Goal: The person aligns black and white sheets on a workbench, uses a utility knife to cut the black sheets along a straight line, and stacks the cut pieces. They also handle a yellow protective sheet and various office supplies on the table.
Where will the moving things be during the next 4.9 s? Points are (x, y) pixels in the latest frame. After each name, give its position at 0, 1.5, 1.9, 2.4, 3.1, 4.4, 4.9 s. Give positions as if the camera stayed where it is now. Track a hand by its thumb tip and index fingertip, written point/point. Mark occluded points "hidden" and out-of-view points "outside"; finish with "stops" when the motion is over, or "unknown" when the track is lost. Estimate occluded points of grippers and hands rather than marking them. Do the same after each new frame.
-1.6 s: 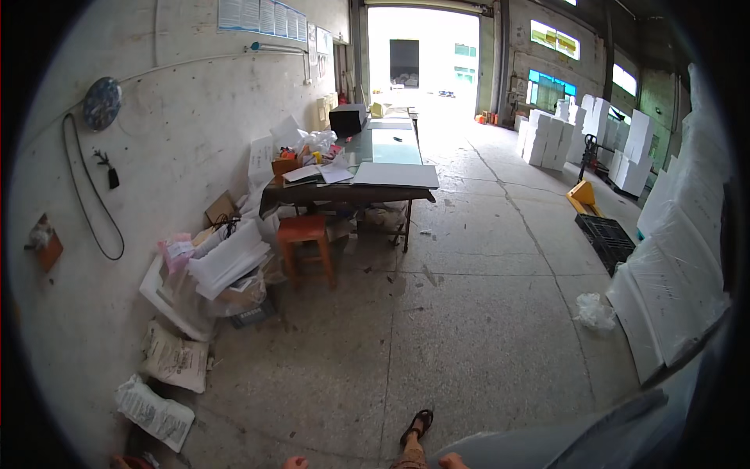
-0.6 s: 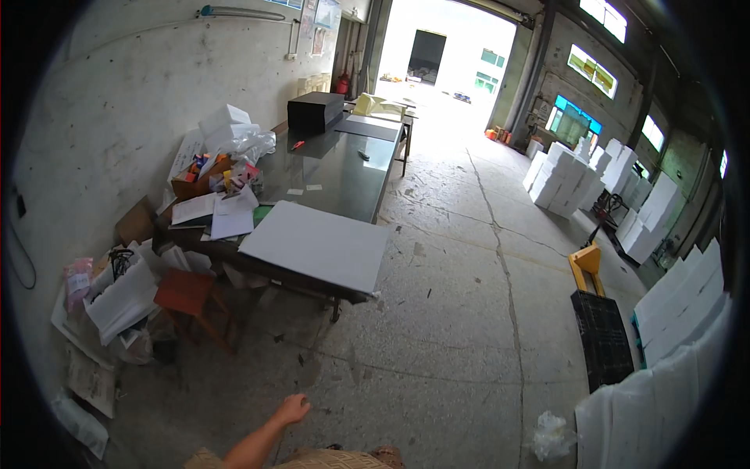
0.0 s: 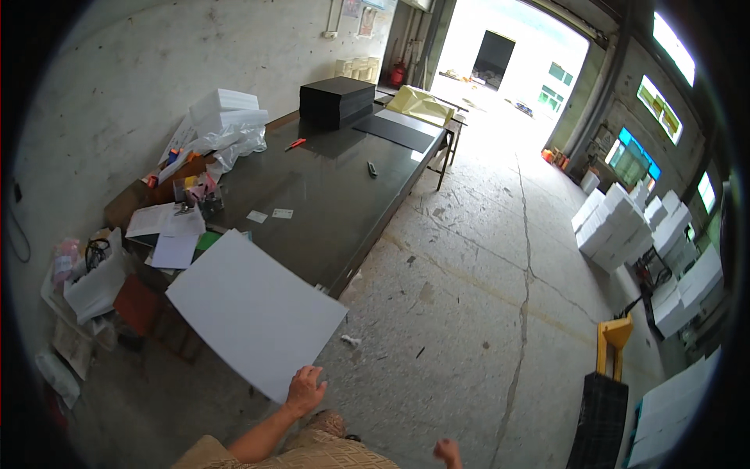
gray utility knife: (371, 169) (334, 164) (293, 158) (302, 154) stops
black foam sheet: (393, 132) (393, 132) (393, 132) (393, 132) (387, 135) (352, 167) (354, 168)
white adhesive sheet: (409, 122) (409, 122) (409, 122) (409, 122) (403, 119) (378, 161) (378, 164)
yellow release paper: (421, 104) (421, 104) (421, 104) (421, 104) (421, 104) (402, 127) (409, 128)
left hand: (325, 385)/(320, 369) (335, 179)/(333, 180) (290, 169)/(286, 168) (388, 151)/(389, 155) (381, 154)/(374, 159) (363, 161)/(354, 161) (361, 162)/(352, 162)
right hand: (438, 442)/(436, 446) (467, 223)/(467, 223) (463, 213)/(464, 217) (445, 185)/(445, 188) (425, 135)/(423, 136) (393, 138)/(396, 139) (410, 126)/(414, 126)

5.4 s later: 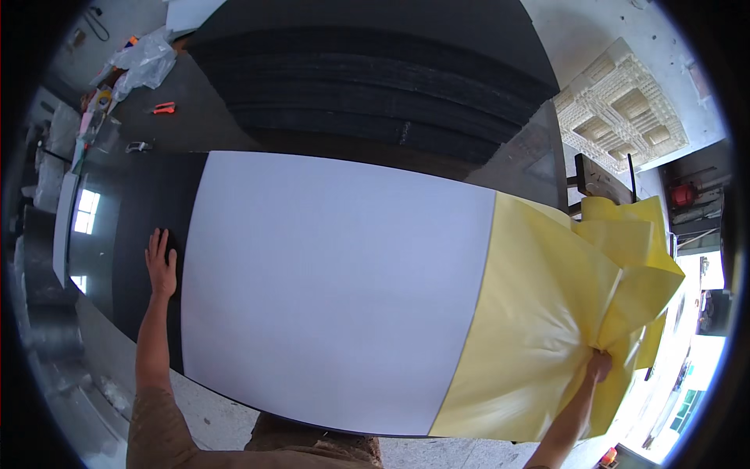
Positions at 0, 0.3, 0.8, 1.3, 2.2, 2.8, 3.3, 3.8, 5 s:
black foam sheet: (149, 246) (154, 240) (161, 226) (165, 245) stops
black foam sheet: hidden hidden hidden hidden outside (324, 134) (330, 254) (286, 250) (291, 260)
white adhesive sheet: (334, 287) (351, 291) (360, 285) (341, 372) stops
yellow release paper: (557, 317) (578, 332) (581, 334) (582, 327) stops
left hand: (176, 245)/(169, 228) (173, 243)/(169, 224) (177, 242)/(172, 224) (191, 255)/(171, 229) (261, 27)/(237, 39) (266, 321)/(266, 281) (189, 374)/(183, 344) (201, 339)/(193, 318) (207, 337)/(198, 318)
right hand: (599, 350)/(604, 355) (617, 383)/(617, 392) (639, 359)/(645, 358) (542, 331)/(559, 316) (416, 420)/(429, 409) (321, 370)/(342, 326) (380, 421)/(386, 403) (337, 397)/(356, 359) (337, 398)/(354, 361)

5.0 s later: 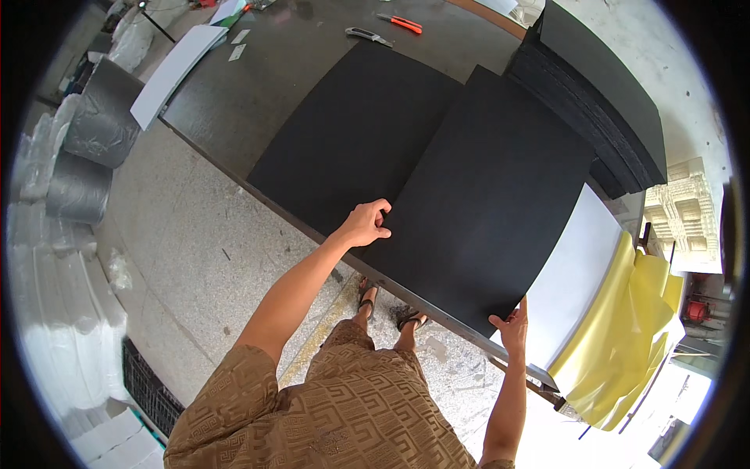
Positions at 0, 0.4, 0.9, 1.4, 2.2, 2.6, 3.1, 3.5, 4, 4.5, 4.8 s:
black foam sheet: (349, 135) (349, 135) (349, 135) (349, 135) (349, 135) (349, 135) (349, 135) (349, 135) (310, 116) (278, 86) (267, 82)
black foam sheet: (483, 199) (480, 198) (479, 203) (473, 204) (473, 205) (470, 206) (468, 215) (492, 205) (444, 165) (386, 124) (374, 123)
white adhesive sheet: (571, 276) (571, 276) (571, 276) (571, 276) (571, 276) (571, 276) (571, 276) (571, 276) (545, 230) (497, 188) (482, 189)
left hand: (389, 233)/(386, 212) (385, 232)/(384, 212) (384, 231)/(382, 211) (383, 232)/(385, 207) (395, 236)/(407, 200) (393, 235)/(405, 200) (387, 234)/(403, 203) (430, 233)/(430, 203) (363, 195)/(360, 166) (290, 148)/(291, 127) (338, 137)/(332, 117)
right hand: (491, 318)/(519, 288) (490, 318)/(516, 288) (487, 318)/(515, 286) (487, 318)/(517, 285) (491, 321)/(517, 288) (488, 320)/(515, 286) (490, 321)/(524, 287) (487, 321)/(522, 287) (443, 300)/(482, 264) (365, 252)/(408, 219) (398, 213)/(431, 204)

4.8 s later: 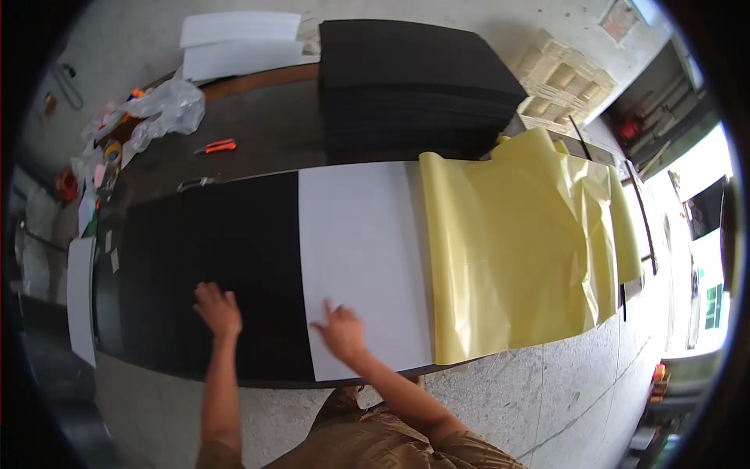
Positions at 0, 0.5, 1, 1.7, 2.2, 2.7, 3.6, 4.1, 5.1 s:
black foam sheet: (152, 281) (159, 273) (170, 269) (170, 251) hidden hidden hidden hidden hidden
black foam sheet: (246, 276) (257, 266) (278, 249) (258, 242) (241, 230) (244, 277) stops
white adhesive sheet: (363, 267) (379, 267) (407, 252) (468, 230) (523, 242) stops
yellow release paper: (525, 252) (530, 244) (555, 231) (587, 228) (574, 232) (570, 228) (529, 177) (476, 195) (639, 229)
left hand: (233, 295)/(217, 282) (298, 267)/(280, 255) (285, 272)/(268, 258) (257, 281)/(239, 267) (258, 261)/(247, 257) (561, 285)/(566, 251) (607, 188)/(591, 172) unknown
right hand: (320, 325)/(340, 298) (461, 263)/(470, 267) (544, 246)/(550, 248) (618, 246)/(622, 249) (624, 284)/(640, 291) (619, 279)/(622, 277) (625, 271)/(623, 265) (570, 229)/(578, 220) (699, 227)/(702, 226)

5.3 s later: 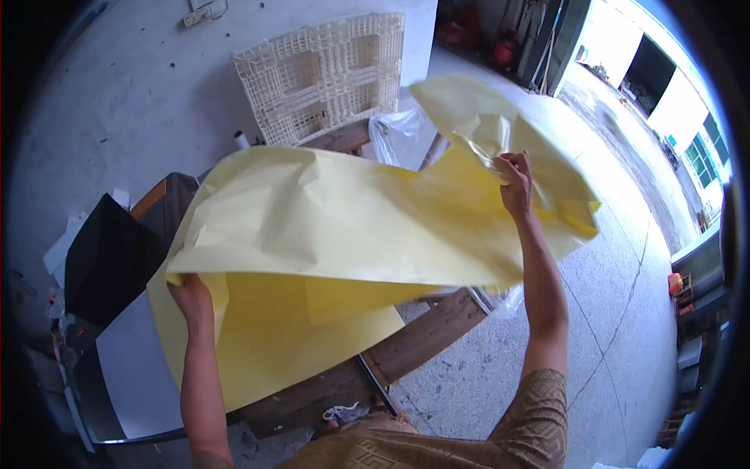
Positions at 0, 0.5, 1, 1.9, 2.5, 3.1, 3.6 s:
yellow release paper: (375, 223) (353, 227) (303, 221) (309, 175) (317, 223) (357, 183) (365, 176)
left hand: (184, 255)/(185, 247) (229, 236)/(226, 220) (205, 229)/(200, 212) (192, 204)/(192, 190) (201, 209)/(201, 195) (230, 217)/(231, 204) (251, 230)/(249, 207)
right hand: (501, 170)/(498, 159) (473, 270)/(493, 254) (510, 249)/(509, 247) (439, 240)/(457, 213) (478, 210)/(487, 201) (486, 182)/(484, 183) (522, 178)/(523, 170)

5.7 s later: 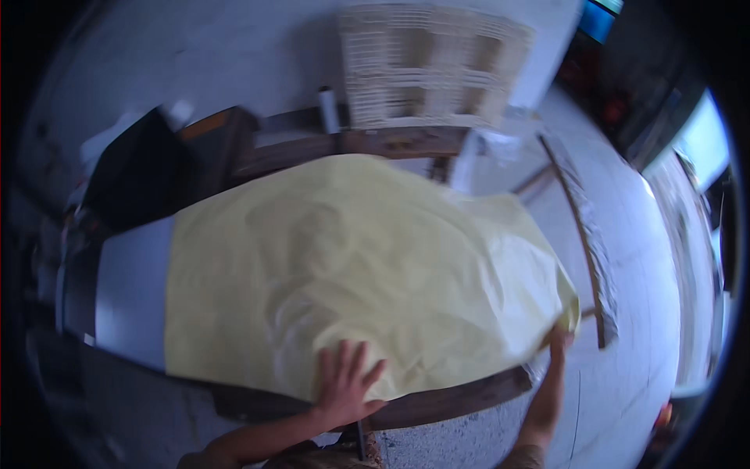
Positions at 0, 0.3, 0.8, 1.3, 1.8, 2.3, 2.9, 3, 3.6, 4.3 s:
black foam sheet: hidden hidden hidden hidden (62, 204) (87, 179) (75, 258) (82, 267) (81, 297) (92, 304)
yellow release paper: (357, 276) (274, 295) (220, 289) stops
left hand: (380, 403)/(373, 365) (378, 413)/(377, 380) (212, 429)/(204, 415) (152, 419)/(147, 410) (74, 292)/(73, 289) (78, 206)/(80, 209) (89, 325)/(91, 320) (78, 321)/(81, 316) (85, 339)/(83, 332) (93, 339)/(91, 335)
right hand: (545, 316)/(549, 315) (505, 272)/(530, 256) (297, 323)/(309, 298) (192, 349)/(194, 327) (181, 331)/(183, 319) (151, 387)/(153, 379) (90, 316)/(92, 303) (95, 328)/(96, 314) (113, 351)/(115, 327) (118, 353)/(119, 328)

